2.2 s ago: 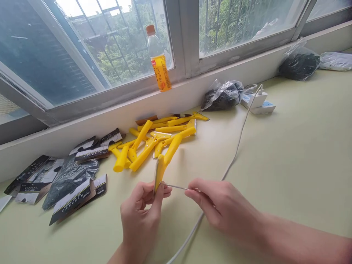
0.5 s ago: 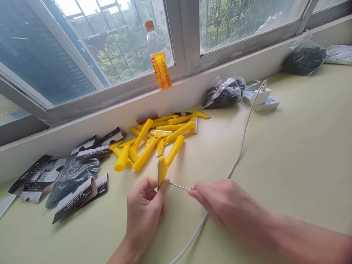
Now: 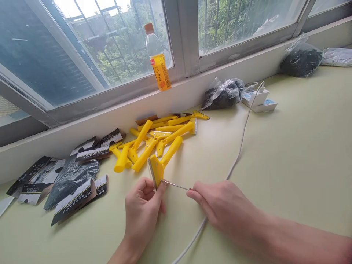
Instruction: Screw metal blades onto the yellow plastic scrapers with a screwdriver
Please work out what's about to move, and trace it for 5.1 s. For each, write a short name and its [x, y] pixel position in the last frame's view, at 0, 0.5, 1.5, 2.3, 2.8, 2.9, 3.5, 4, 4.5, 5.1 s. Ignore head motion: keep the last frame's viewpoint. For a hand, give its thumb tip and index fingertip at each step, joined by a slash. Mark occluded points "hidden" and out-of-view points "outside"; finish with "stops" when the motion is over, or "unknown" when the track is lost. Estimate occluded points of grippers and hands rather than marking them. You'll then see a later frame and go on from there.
left hand: [168, 181]/[159, 191] [168, 182]/[161, 190] [167, 184]/[160, 194] [168, 182]/[160, 191] [168, 183]/[160, 192] [168, 183]/[160, 191] [168, 183]/[160, 191] [168, 186]/[162, 195] [169, 184]/[164, 192] [172, 188]/[166, 197]
right hand: [192, 191]/[202, 202] [193, 184]/[201, 196] [193, 187]/[207, 199] [191, 193]/[192, 198] [195, 186]/[207, 201] [194, 188]/[203, 201] [191, 194]/[197, 201] [187, 185]/[202, 205] [188, 199]/[199, 206] [189, 192]/[205, 207]

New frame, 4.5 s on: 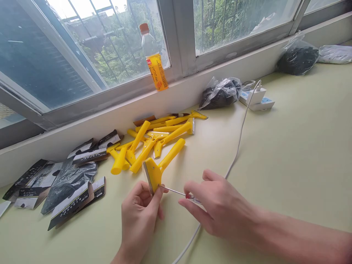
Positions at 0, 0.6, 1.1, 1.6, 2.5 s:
yellow plastic scraper with metal blade: [164, 164] [166, 166] [168, 163] [162, 162] [153, 159]
left hand: [167, 186]/[163, 193] [169, 190]/[164, 199] [167, 188]/[163, 199] [162, 189]/[155, 202] [166, 193]/[170, 192]
right hand: [186, 201]/[197, 207] [187, 193]/[203, 208] [188, 181]/[191, 203] [185, 192]/[189, 214] [188, 189]/[198, 208]

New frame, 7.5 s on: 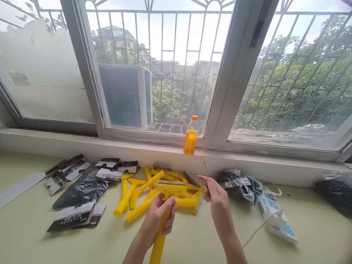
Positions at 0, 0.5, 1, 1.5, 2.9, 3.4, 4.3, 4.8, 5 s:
yellow plastic scraper with metal blade: [163, 222] [162, 230] [162, 230] [161, 231] [161, 229] [161, 231] [156, 240] [157, 240] [160, 233]
small clear-handled screwdriver: [207, 178] [194, 199] [197, 201] [197, 205] [185, 206] [185, 202] [181, 206] [181, 210] [180, 206]
left hand: [177, 197]/[170, 204] [173, 204]/[172, 215] [175, 209]/[174, 211] [176, 206]/[177, 214] [168, 206]/[157, 222] [166, 205]/[158, 226] [152, 206]/[151, 234] [150, 204]/[152, 232] [153, 205]/[153, 226]
right hand: [208, 178]/[198, 179] [192, 198]/[196, 201] [196, 200]/[194, 200] [206, 196]/[196, 205] [190, 199]/[188, 211] [187, 199]/[190, 208] [183, 202]/[188, 216] [184, 201]/[195, 224] [182, 201]/[183, 212]

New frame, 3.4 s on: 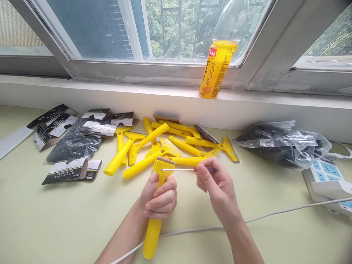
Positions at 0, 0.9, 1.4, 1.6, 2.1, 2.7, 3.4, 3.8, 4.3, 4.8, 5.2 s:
yellow plastic scraper with metal blade: [158, 204] [154, 205] [156, 206] [157, 204] [157, 204] [157, 204] [167, 189] [175, 194] stops
small clear-handled screwdriver: [195, 169] [188, 175] [188, 180] [187, 175] [184, 171] [184, 170] [213, 160] [236, 161] [221, 166] [216, 165] [217, 166]
left hand: [166, 172]/[155, 194] [149, 168]/[150, 196] [145, 167]/[150, 197] [148, 171]/[149, 194] [146, 179]/[147, 191] [149, 178]/[148, 191] [168, 161]/[176, 163] [183, 172]/[190, 167] [189, 174]/[186, 173] [190, 175]/[186, 171] [191, 177]/[189, 174]
right hand: [199, 167]/[201, 175] [192, 172]/[198, 187] [193, 170]/[207, 197] [191, 170]/[192, 181] [188, 173]/[192, 172] [188, 173]/[192, 170] [219, 157]/[219, 160] [252, 159]/[242, 157] [227, 166]/[224, 164] [220, 167]/[217, 163] [222, 169]/[219, 166]

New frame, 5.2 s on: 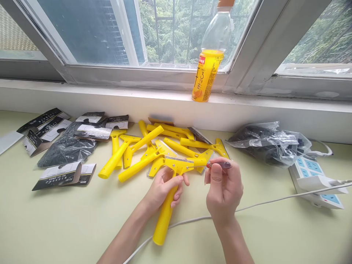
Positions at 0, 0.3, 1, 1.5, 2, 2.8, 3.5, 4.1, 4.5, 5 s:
yellow plastic scraper with metal blade: [170, 197] [172, 197] [171, 197] [171, 197] [170, 198] [169, 198] [165, 198] [162, 195] stops
small clear-handled screwdriver: [209, 166] [209, 167] [214, 169] [211, 168] [209, 167] [212, 168] [236, 160] [214, 160] stops
left hand: [185, 177]/[184, 174] [187, 178]/[189, 179] [186, 178]/[189, 176] [186, 176]/[189, 175] [186, 177]/[188, 177] [186, 176]/[188, 168] [184, 173]/[186, 177] [176, 168]/[176, 171] stops
right hand: [213, 168]/[211, 165] [213, 168]/[211, 166] [219, 170]/[217, 167] [215, 168]/[213, 166] [213, 168]/[211, 166] [215, 167]/[214, 166] [234, 157]/[240, 158] [214, 161]/[213, 159] [219, 158]/[217, 158] [217, 158]/[216, 158]

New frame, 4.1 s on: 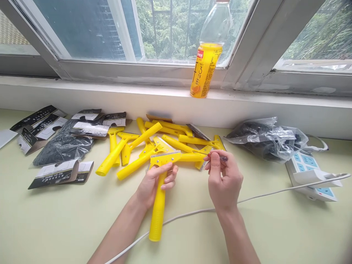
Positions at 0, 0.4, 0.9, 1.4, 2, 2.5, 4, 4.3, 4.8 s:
small clear-handled screwdriver: [212, 156] [216, 155] [214, 156] [210, 154] [213, 153] [208, 154] [200, 155] stops
left hand: [174, 165]/[174, 168] [175, 165]/[175, 167] [175, 165]/[175, 167] [174, 165]/[175, 168] [174, 165]/[174, 168] [175, 165]/[174, 169] [163, 160]/[163, 162] stops
right hand: [212, 156]/[211, 155] [217, 154]/[215, 154] [215, 154]/[214, 154] [213, 153]/[210, 152] [222, 150]/[216, 153] [213, 151]/[209, 153] [199, 156]/[197, 158] stops

